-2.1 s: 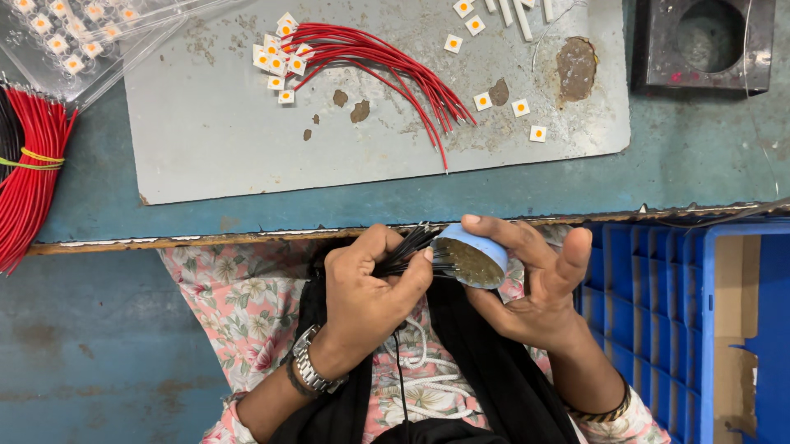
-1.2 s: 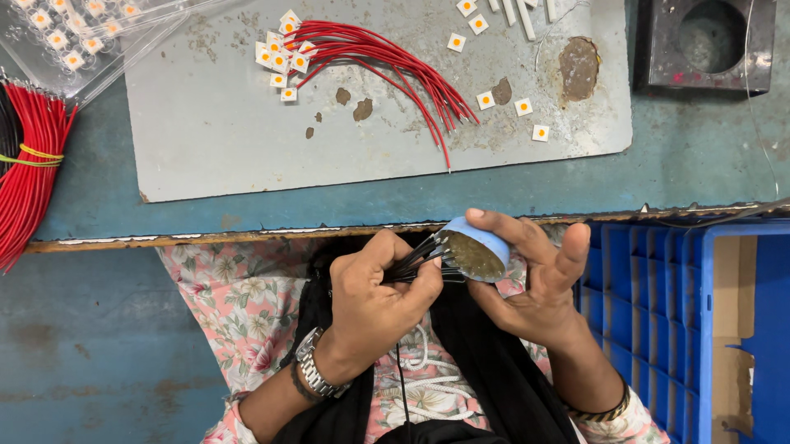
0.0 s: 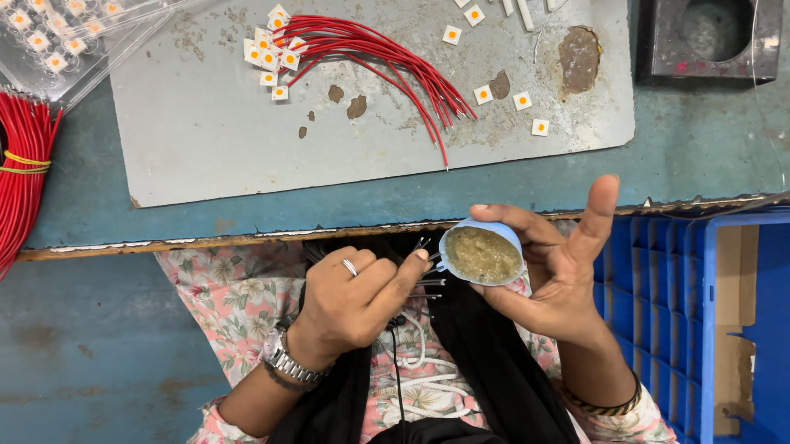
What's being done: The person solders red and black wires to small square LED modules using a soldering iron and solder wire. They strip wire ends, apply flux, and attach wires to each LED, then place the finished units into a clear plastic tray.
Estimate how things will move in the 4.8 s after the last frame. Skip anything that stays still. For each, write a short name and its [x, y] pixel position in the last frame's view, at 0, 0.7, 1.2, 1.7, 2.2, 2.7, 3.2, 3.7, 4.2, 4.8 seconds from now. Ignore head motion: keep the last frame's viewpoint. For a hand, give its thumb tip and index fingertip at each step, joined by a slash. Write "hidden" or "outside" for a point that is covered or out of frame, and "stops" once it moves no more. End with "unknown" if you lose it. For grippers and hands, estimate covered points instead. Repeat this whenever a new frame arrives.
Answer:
blue cup of flux: [481, 253] [494, 238] [474, 250] [473, 257] [472, 259] [473, 257] [491, 248] [472, 263] [497, 246] [480, 254]
small bunch of black wires: [415, 266] [376, 253] [393, 260] [406, 258] [406, 260] [407, 261] [393, 252] [389, 247] [396, 244] [410, 259]
left hand: [407, 272]/[424, 249] [396, 244]/[396, 239] [408, 258]/[395, 271] [423, 256]/[400, 264] [424, 257]/[399, 266] [425, 261]/[400, 267] [411, 252]/[404, 264] [411, 245]/[390, 269] [415, 249]/[406, 260] [426, 267]/[409, 274]
right hand: [481, 281]/[614, 184] [488, 266]/[631, 183] [469, 271]/[597, 215] [471, 279]/[604, 229] [469, 280]/[599, 233] [470, 278]/[602, 233] [487, 271]/[631, 211] [474, 282]/[606, 222] [490, 269]/[635, 206] [475, 277]/[617, 229]

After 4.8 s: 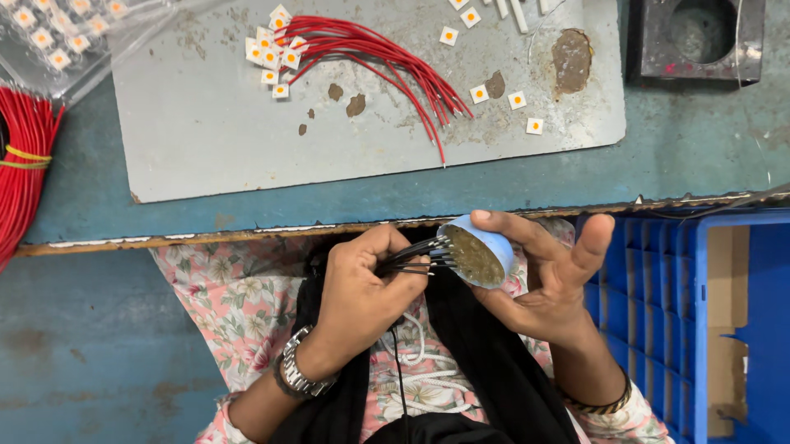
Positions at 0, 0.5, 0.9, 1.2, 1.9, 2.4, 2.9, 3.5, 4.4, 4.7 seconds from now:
blue cup of flux: [476, 250] [471, 254] [465, 257] [474, 247] [487, 251] [489, 251] [482, 252] [592, 94] outside outside
small bunch of black wires: [407, 257] [414, 263] [418, 267] [415, 266] [400, 257] [398, 262] [411, 265] [98, 316] [199, 174] [248, 111]
bunch of red wires with LED modules: [360, 46] [360, 46] [360, 46] [360, 46] [360, 46] [360, 46] [360, 46] [360, 46] [385, 84] [428, 90]
left hand: [423, 264]/[407, 271] [430, 274]/[417, 275] [436, 275]/[423, 276] [434, 273]/[418, 276] [422, 260]/[404, 269] [418, 265]/[398, 274] [436, 269]/[417, 273] [188, 264]/[182, 252] [275, 164]/[263, 160] [326, 121]/[318, 106]
right hand: [472, 274]/[609, 224] [468, 273]/[605, 236] [461, 276]/[594, 238] [469, 265]/[607, 228] [479, 274]/[633, 210] [478, 274]/[629, 223] [471, 273]/[620, 223] [549, 146]/[652, 50] [401, 88]/[359, 73] [439, 126]/[403, 94]

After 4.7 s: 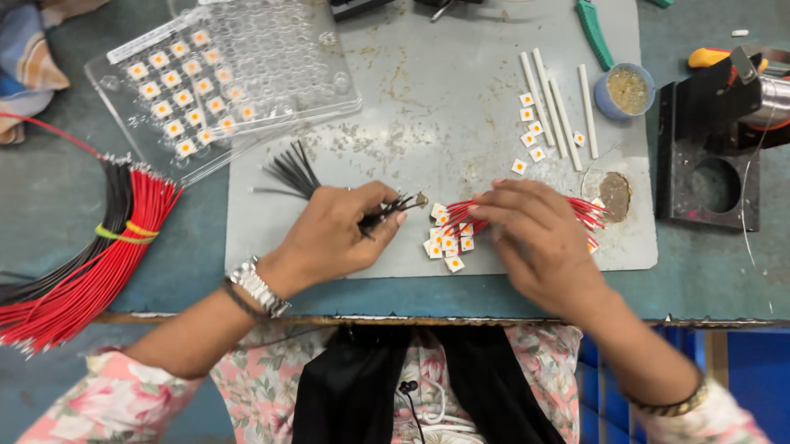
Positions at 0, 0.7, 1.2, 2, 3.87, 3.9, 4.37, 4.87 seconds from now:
small bunch of black wires: [333, 201] [355, 205] [350, 195] [350, 195] [332, 199] stops
bunch of red wires with LED modules: [506, 212] [518, 214] stops
blue soldering iron: hidden hidden hidden hidden outside outside [780, 179] [777, 169]
LED module with red wire: hidden [441, 218] [439, 216] [429, 230] [414, 227] [415, 228] [419, 229] [422, 229]
left hand: [401, 218]/[394, 203] [408, 257]/[407, 231] [406, 242]/[430, 212] [402, 241]/[420, 227] [388, 246]/[387, 230] [388, 246]/[386, 231] [389, 248]/[393, 230] [394, 252]/[403, 228]
right hand: [499, 234]/[475, 206] [471, 252]/[467, 210] [464, 254]/[466, 204] [468, 244]/[473, 203] outside outside outside/[780, 202] outside/[786, 201]

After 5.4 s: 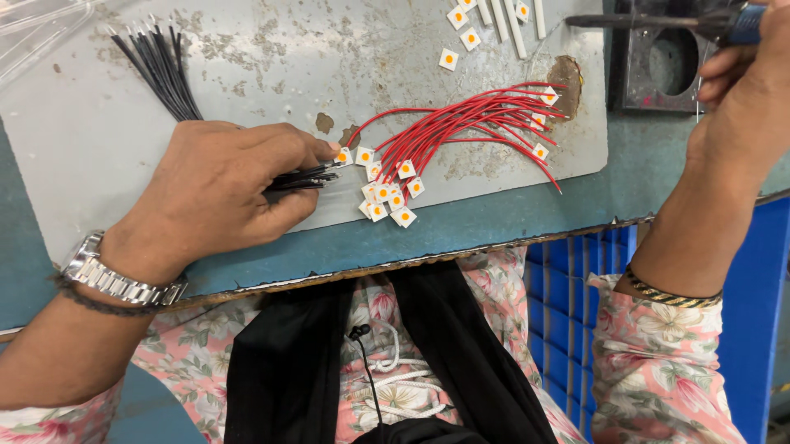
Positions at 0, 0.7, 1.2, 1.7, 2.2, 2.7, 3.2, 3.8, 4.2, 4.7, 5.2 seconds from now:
small bunch of black wires: [212, 142] [221, 135] [231, 142] stops
blue soldering iron: [734, 25] [682, 140] [601, 164] [522, 161] [514, 159] [515, 157] [510, 165] [509, 164] [542, 158] [512, 160] [531, 155]
left hand: [313, 191]/[321, 158] [316, 190]/[331, 149] [328, 183]/[333, 154] [336, 185]/[332, 162] [340, 186]/[332, 158] [342, 184]/[332, 156] [343, 187]/[332, 158] [344, 187]/[333, 158] [343, 186]/[334, 157] stops
right hand: [778, 34]/[732, 67] [722, 120]/[696, 133] [637, 157]/[611, 164] [513, 143]/[510, 142] [502, 140]/[505, 135] [497, 140]/[502, 137] [485, 152]/[495, 139] [488, 149]/[496, 137] [534, 134]/[540, 136] [490, 144]/[497, 135] [516, 133]/[523, 123]

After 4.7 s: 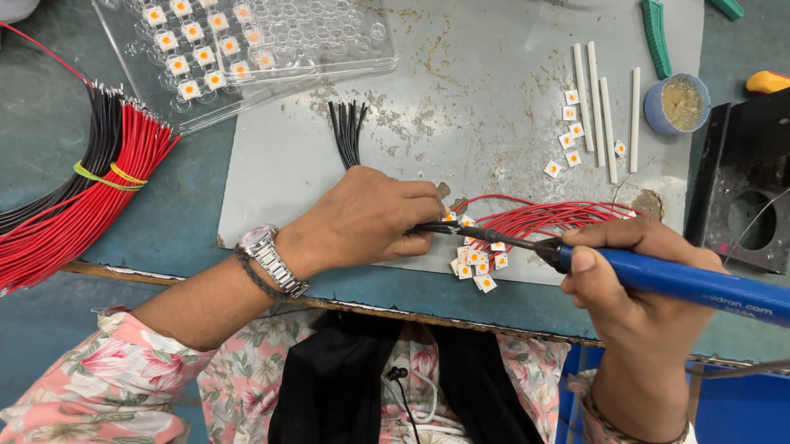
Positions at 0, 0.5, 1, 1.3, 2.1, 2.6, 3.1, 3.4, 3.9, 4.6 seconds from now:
small bunch of black wires: [360, 185] [360, 185] [360, 185] [361, 187] [346, 168] [346, 182] [348, 186] [345, 190] stops
blue soldering iron: [592, 263] [611, 263] [656, 239] [572, 217] [517, 217] [510, 230] [568, 244] [649, 269] [682, 303] [568, 305]
LED module with red wire: [448, 217] [448, 216] [448, 216] [448, 218] [442, 184] [442, 191] stops
LED module with red wire: [467, 222] [467, 222] [467, 222] [467, 222] [467, 222] [467, 222] [446, 223] stops
left hand: [429, 238]/[430, 218] [429, 239]/[431, 218] [428, 239]/[429, 218] [427, 241]/[426, 221] [419, 203]/[429, 182] [404, 234]/[410, 215] [401, 242]/[406, 225] [395, 256]/[389, 236] [391, 264]/[397, 239] [397, 263]/[402, 237]
right hand: [577, 243]/[581, 239] [603, 241]/[608, 235] [662, 238]/[655, 224] [537, 223]/[550, 207] [472, 245]/[496, 231] [474, 252]/[493, 236] [513, 256]/[551, 248] [601, 297]/[638, 280] [708, 377]/[701, 303] [558, 293]/[577, 283]

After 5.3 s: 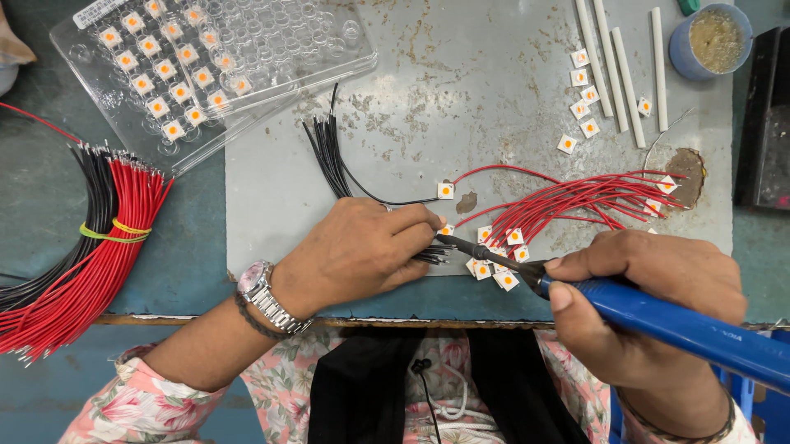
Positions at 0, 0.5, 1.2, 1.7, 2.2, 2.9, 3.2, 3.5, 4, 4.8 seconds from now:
small bunch of black wires: [351, 205] [352, 205] [350, 204] [333, 199] [330, 202] [328, 198] [330, 199] [330, 200] [334, 199] [330, 182]
blue soldering iron: [578, 290] [578, 290] [639, 286] outside outside outside outside outside outside outside
LED module with red wire: [446, 229] [447, 229] [445, 231] [431, 230] [426, 230] [421, 230] [422, 230] [422, 230] [426, 230] hidden
left hand: [423, 270]/[417, 242] [425, 269]/[417, 242] [424, 266]/[419, 239] [401, 266]/[403, 240] [397, 264]/[396, 238] [395, 263]/[397, 236] [395, 263]/[395, 236] [398, 265]/[398, 236] [400, 264]/[401, 237] [411, 219]/[407, 200]
right hand: [559, 273]/[573, 261] [556, 274]/[571, 263] [644, 290]/[655, 283] outside outside outside outside outside outside outside

